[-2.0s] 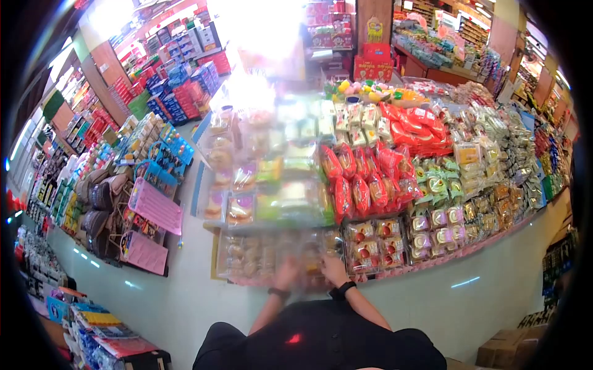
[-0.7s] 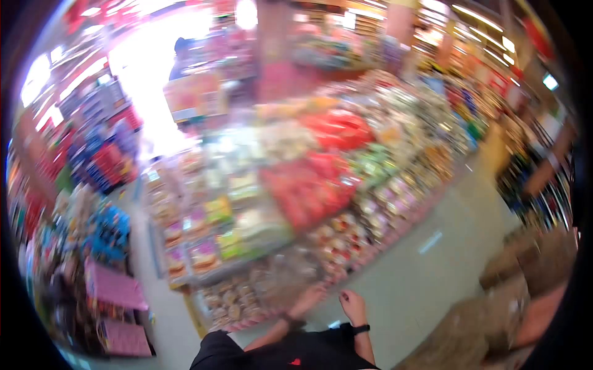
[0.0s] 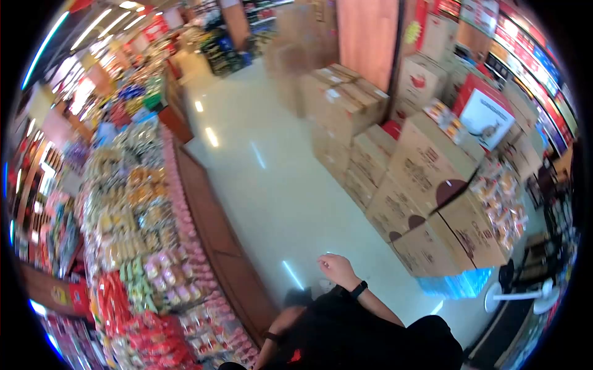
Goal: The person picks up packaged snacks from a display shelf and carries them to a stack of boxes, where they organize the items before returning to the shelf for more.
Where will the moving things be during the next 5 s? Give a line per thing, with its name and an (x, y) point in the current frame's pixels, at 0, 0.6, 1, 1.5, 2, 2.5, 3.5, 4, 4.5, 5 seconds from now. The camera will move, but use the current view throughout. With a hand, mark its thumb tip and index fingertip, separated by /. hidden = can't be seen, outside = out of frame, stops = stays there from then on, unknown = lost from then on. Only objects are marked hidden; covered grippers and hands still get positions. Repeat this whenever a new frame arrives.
clear-wrapped yellow cake: (454, 129) (454, 129) (454, 129) (454, 129) (451, 134) (437, 151) (304, 333) outside outside outside
left hand: (305, 312)/(307, 308) (318, 231)/(316, 229) (367, 166)/(371, 167) (435, 134)/(434, 128) (444, 131)/(443, 127) (433, 140)/(425, 145) (304, 334)/(294, 332) outside outside outside
right hand: (322, 264)/(319, 262) (354, 205)/(353, 201) (413, 170)/(414, 164) (452, 151)/(458, 142) (451, 153)/(458, 141) (441, 169)/(445, 153) (309, 329)/(296, 329) (262, 366)/(254, 366) outside outside

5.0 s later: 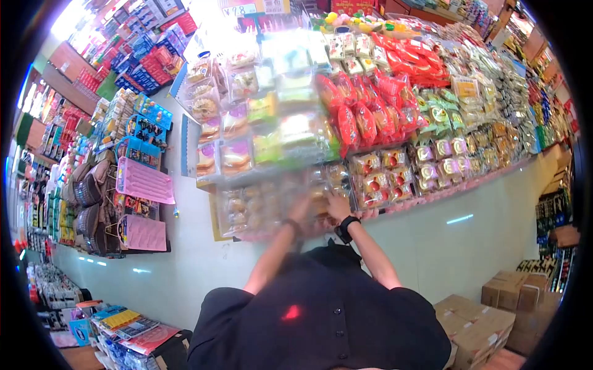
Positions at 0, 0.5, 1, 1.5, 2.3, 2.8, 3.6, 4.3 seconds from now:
clear-wrapped yellow cake: outside outside outside outside outside outside outside (457, 366)
left hand: (311, 192)/(314, 192) (304, 231)/(310, 229) (337, 288)/(339, 290) (378, 340)/(378, 341) outside outside outside (457, 367)/(463, 361)
right hand: (327, 202)/(325, 191) (334, 254)/(338, 246) (357, 326)/(361, 323) outside outside outside outside outside

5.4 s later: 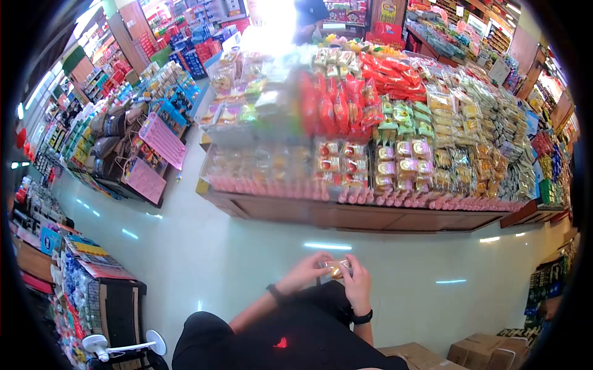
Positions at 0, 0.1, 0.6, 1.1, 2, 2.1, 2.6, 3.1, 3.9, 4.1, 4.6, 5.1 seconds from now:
clear-wrapped yellow cake: (335, 269) (341, 261) (336, 232) (294, 192) (296, 165) stops
left hand: (330, 269)/(332, 258) (336, 260)/(338, 250) (328, 230)/(325, 222) (284, 194)/(281, 189) (293, 167)/(293, 169) (291, 162)/(292, 163) (293, 162)/(295, 164) (286, 165)/(291, 168) (351, 241)/(354, 243) (368, 289)/(367, 293) (370, 363)/(367, 366) outside
right hand: (342, 266)/(348, 258) (351, 256)/(354, 248) (348, 225)/(345, 218) (304, 187)/(304, 176) (296, 159)/(301, 157) (297, 161)/(302, 159) (298, 161)/(304, 162) (295, 159)/(300, 155) (359, 272)/(365, 270) (369, 315)/(375, 313) outside outside

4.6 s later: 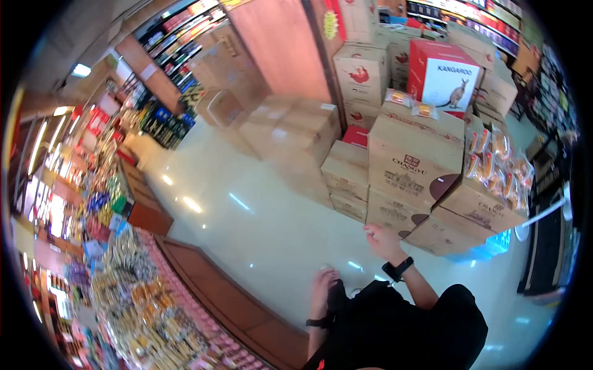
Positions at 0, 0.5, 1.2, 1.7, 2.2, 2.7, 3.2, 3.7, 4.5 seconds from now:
clear-wrapped yellow cake: (424, 110) (424, 110) (424, 110) (424, 110) (416, 136) (332, 244) (322, 350) outside outside
left hand: (329, 274)/(333, 269) (337, 203)/(344, 202) (405, 127)/(405, 121) (414, 120)/(409, 114) (412, 139)/(403, 142) (327, 248)/(323, 250) (318, 356)/(318, 353) outside outside
right hand: (369, 235)/(366, 229) (390, 173)/(391, 165) (431, 133)/(436, 119) (432, 128)/(435, 115) (417, 136)/(418, 127) (328, 233)/(323, 229) (323, 344)/(312, 347) outside outside

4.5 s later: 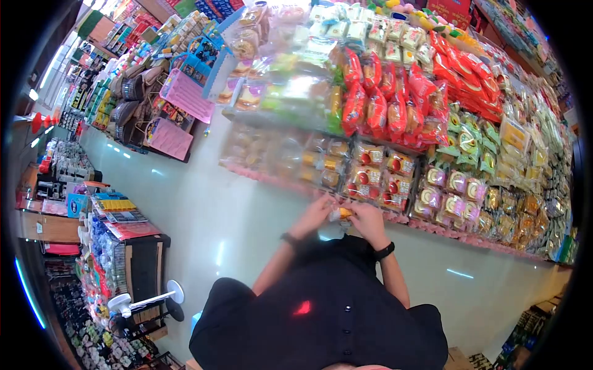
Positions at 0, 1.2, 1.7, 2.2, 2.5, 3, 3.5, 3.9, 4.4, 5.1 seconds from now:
clear-wrapped yellow cake: (342, 213) (326, 175) hidden hidden hidden hidden hidden hidden hidden hidden
left hand: (331, 207)/(333, 204) (322, 166)/(327, 177) (323, 185)/(327, 185) (363, 314)/(364, 314) (335, 361)/(335, 359) outside outside outside outside outside
right hand: (346, 219)/(344, 210) (322, 179)/(329, 174) (325, 195)/(332, 194) (356, 339)/(362, 336) outside outside outside outside outside outside

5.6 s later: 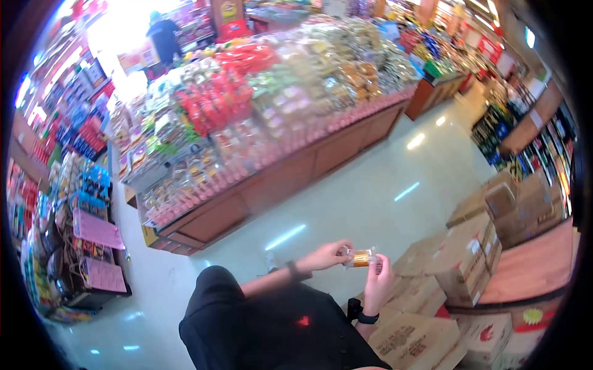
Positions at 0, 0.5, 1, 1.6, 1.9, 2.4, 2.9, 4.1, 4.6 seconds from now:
clear-wrapped yellow cake: (360, 258) (262, 199) (223, 182) (204, 165) (196, 168) (178, 177) (180, 180) hidden hidden
left hand: (349, 258)/(351, 250) (251, 202)/(252, 196) (215, 185)/(214, 181) (197, 165)/(195, 163) (191, 169)/(188, 165) (175, 176)/(175, 176) (172, 191)/(174, 186) (256, 250)/(263, 251) (285, 341)/(287, 342)
right hand: (374, 262)/(377, 257) (268, 198)/(271, 191) (229, 180)/(229, 172) (208, 161)/(209, 156) (200, 164)/(202, 160) (178, 174)/(179, 170) (179, 180)/(180, 174) (269, 283)/(274, 280) (275, 365)/(280, 368)

